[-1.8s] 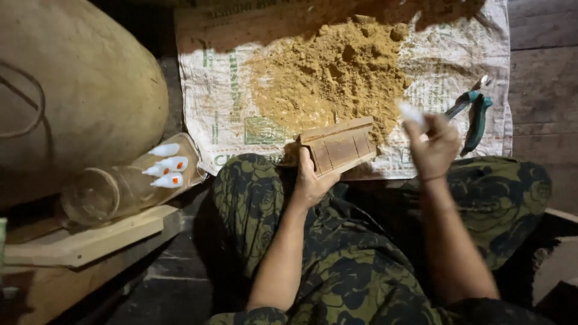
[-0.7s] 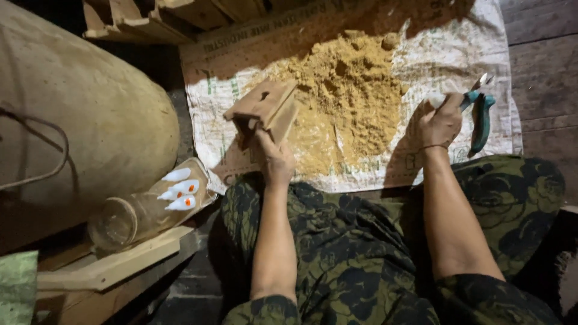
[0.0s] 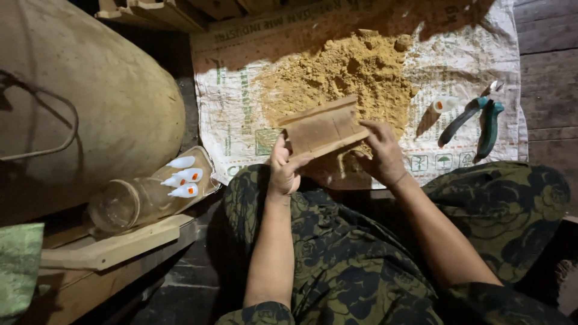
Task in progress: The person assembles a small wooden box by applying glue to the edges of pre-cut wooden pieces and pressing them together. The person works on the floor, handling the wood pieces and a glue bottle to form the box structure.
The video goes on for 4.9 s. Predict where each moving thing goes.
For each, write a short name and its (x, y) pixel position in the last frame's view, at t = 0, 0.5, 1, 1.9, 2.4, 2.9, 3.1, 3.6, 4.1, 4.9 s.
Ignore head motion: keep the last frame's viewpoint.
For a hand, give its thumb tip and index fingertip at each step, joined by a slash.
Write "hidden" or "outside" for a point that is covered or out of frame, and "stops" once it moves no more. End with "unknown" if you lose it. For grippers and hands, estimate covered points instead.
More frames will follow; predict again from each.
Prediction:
small wooden box: (323, 130) (344, 146) (345, 150) (325, 127) (323, 128) (326, 125) (329, 127) (331, 128) (332, 130) (333, 133)
left hand: (312, 156)/(293, 128) (298, 142)/(318, 126) (302, 159)/(307, 149) (295, 151)/(297, 146) (310, 145)/(308, 141) (309, 143)/(306, 147) (312, 143)/(309, 148) (314, 143)/(308, 151) (316, 143)/(309, 153) (311, 147)/(313, 143)
right hand: (354, 150)/(361, 138) (386, 128)/(378, 150) (401, 114)/(393, 138) (357, 149)/(356, 140) (364, 124)/(369, 118) (375, 126)/(376, 121) (366, 135)/(368, 131) (365, 138)/(367, 129) (368, 143)/(370, 131) (362, 149)/(367, 132)

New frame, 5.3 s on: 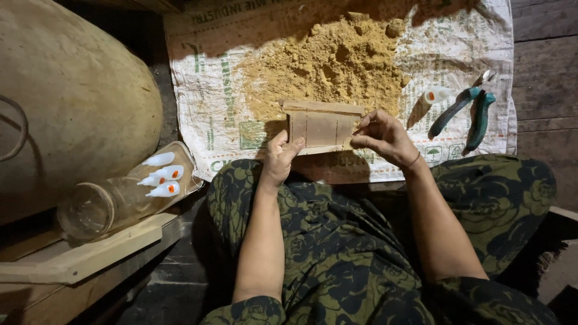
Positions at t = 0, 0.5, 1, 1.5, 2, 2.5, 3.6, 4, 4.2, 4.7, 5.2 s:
small wooden box: (322, 127) (321, 128) (323, 126) (317, 122) (325, 124) (326, 124) (304, 106) (317, 109) (324, 111) (321, 112) (327, 117)
left hand: (300, 142)/(302, 140) (304, 140)/(304, 140) (305, 139)/(306, 141) (300, 138)/(301, 140) (304, 139)/(304, 139) (306, 137)/(308, 138) (289, 139)/(275, 125) (295, 127)/(279, 121) (298, 135)/(294, 120) (297, 133)/(292, 119) (308, 129)/(307, 113)
right hand: (350, 141)/(358, 124) (346, 147)/(359, 130) (343, 135)/(357, 127) (369, 121)/(373, 118) (352, 142)/(360, 124) (349, 145)/(363, 126) (365, 126)/(365, 110) (374, 109)/(377, 111) (351, 119)/(356, 123) (319, 153)/(325, 131) (353, 135)/(387, 89)

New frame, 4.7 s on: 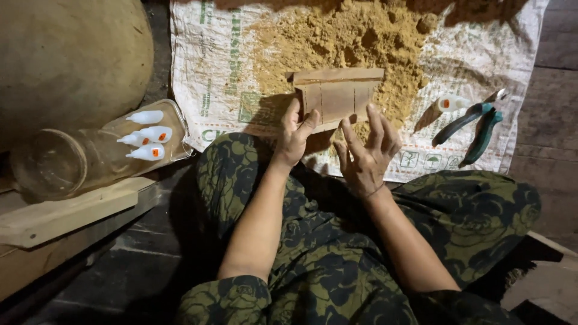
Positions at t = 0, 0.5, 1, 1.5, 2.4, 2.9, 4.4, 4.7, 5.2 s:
small wooden box: (338, 98) (347, 106) (352, 109) (351, 111) (336, 98) (340, 101) (343, 96) (332, 90) (327, 94)
left hand: (308, 116)/(305, 100) (325, 116)/(326, 98) (317, 122)/(320, 110) (322, 124)/(323, 109) (298, 106)/(306, 93) (299, 100)/(304, 91) (299, 103)/(306, 88) (289, 100)/(303, 88) (288, 98)/(303, 77)
right hand: (333, 143)/(342, 120) (369, 130)/(417, 89) (341, 134)/(414, 81) (337, 137)/(388, 82) (366, 119)/(369, 111) (361, 118)/(361, 121) (301, 151)/(302, 131) (385, 114)/(390, 107) (372, 121)/(377, 127)

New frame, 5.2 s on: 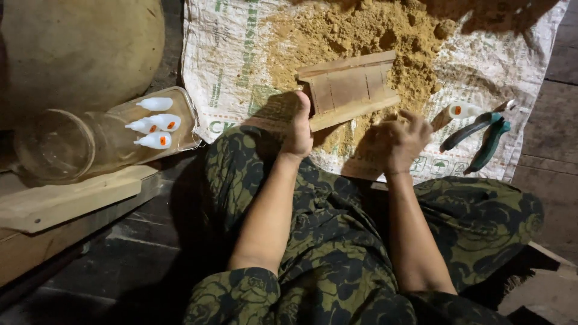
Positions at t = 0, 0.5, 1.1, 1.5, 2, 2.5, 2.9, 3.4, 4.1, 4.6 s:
small wooden box: (349, 90) (363, 101) (365, 97) (366, 100) (363, 103) (357, 109) (360, 112) (360, 114) (359, 108) (349, 103)
left hand: (310, 92)/(324, 71) (332, 84)/(344, 92) (324, 91)/(328, 77) (323, 96)/(325, 88) (316, 84)/(326, 90) (315, 104)/(319, 92) (313, 113)/(322, 96) (314, 110)/(323, 96) (314, 100)/(325, 83) (306, 102)/(311, 90)
right hand: (383, 122)/(387, 128) (330, 130)/(333, 119) (317, 152)/(320, 134) (319, 152)/(321, 134) (331, 151)/(332, 127) (399, 136)/(411, 121) (397, 128)/(407, 120) (373, 129)/(405, 118) (341, 152)/(340, 139) (407, 123)/(407, 120)

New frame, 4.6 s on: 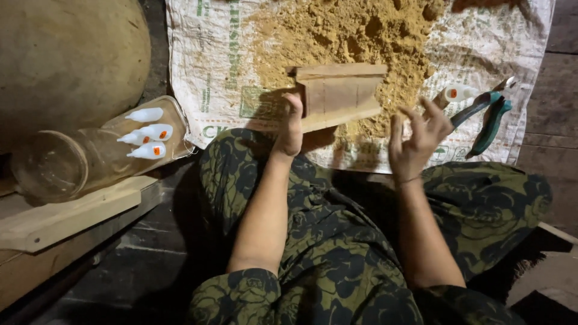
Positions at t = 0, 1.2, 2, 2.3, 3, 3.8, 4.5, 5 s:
small wooden box: (340, 97) (351, 99) (354, 100) (356, 97) (350, 101) (342, 99) (346, 109) (343, 108)
left hand: (295, 99)/(301, 87) (308, 87)/(327, 80) (305, 103)/(306, 87) (318, 97)/(320, 81) (290, 97)/(302, 88) (279, 99)/(292, 88) (290, 104)/(303, 96) (294, 107)/(293, 88)
right hand: (399, 112)/(399, 109) (317, 145)/(317, 127) (320, 153)/(317, 139) (317, 153)/(314, 136) (327, 152)/(325, 136) (380, 132)/(376, 130) (372, 140)/(383, 130) (380, 124)/(388, 111)

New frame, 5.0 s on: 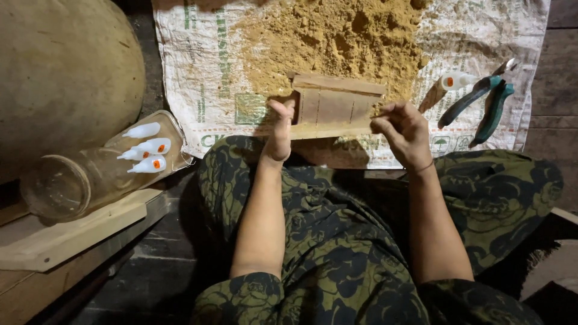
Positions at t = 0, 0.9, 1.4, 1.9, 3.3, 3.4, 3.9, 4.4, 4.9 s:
left hand: (287, 110)/(285, 91) (263, 99)/(288, 91) (276, 100)/(291, 118) (273, 98)/(293, 118) (271, 97)/(297, 105) (269, 102)/(296, 94) (285, 104)/(306, 97) (286, 106)/(303, 95) (286, 103)/(290, 81)
right hand: (372, 121)/(380, 107) (370, 125)/(371, 121) (361, 133)/(374, 117) (360, 139)/(378, 118) (375, 123)/(377, 123) (377, 120)/(377, 121) (342, 127)/(350, 127) (349, 116)/(394, 83) (355, 124)/(364, 101)

